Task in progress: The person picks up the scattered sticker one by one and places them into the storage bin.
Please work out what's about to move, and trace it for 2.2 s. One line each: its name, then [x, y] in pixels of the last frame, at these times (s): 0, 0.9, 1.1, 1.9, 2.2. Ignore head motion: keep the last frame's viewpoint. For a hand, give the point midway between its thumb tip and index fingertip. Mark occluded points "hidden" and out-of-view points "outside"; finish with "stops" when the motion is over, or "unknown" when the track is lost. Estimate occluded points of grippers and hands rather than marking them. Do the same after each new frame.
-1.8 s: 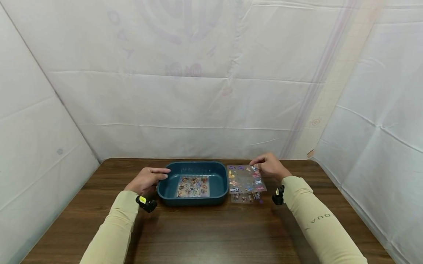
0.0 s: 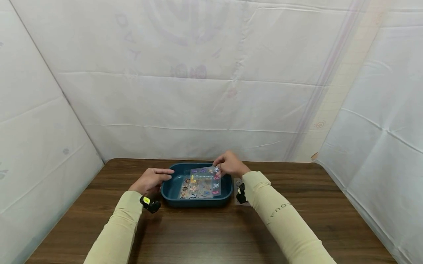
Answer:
clear sticker sheet with purple, yellow and pink designs: [205, 182] [196, 185] stops
right hand: [210, 167] [202, 172] [202, 172] [205, 169] [210, 168]

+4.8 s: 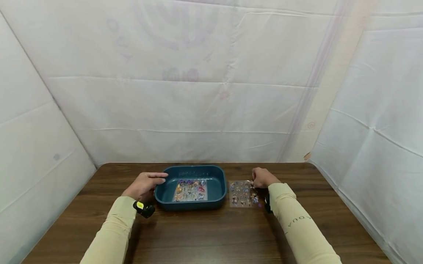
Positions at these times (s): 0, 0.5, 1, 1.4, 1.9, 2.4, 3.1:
clear sticker sheet with small brown cartoon figures: [245, 194] [246, 193] [245, 190] [248, 189] [248, 181] [239, 177] [218, 178]
right hand: [251, 184] [250, 182] [249, 179] [252, 176] [252, 169] [245, 163] [224, 164]

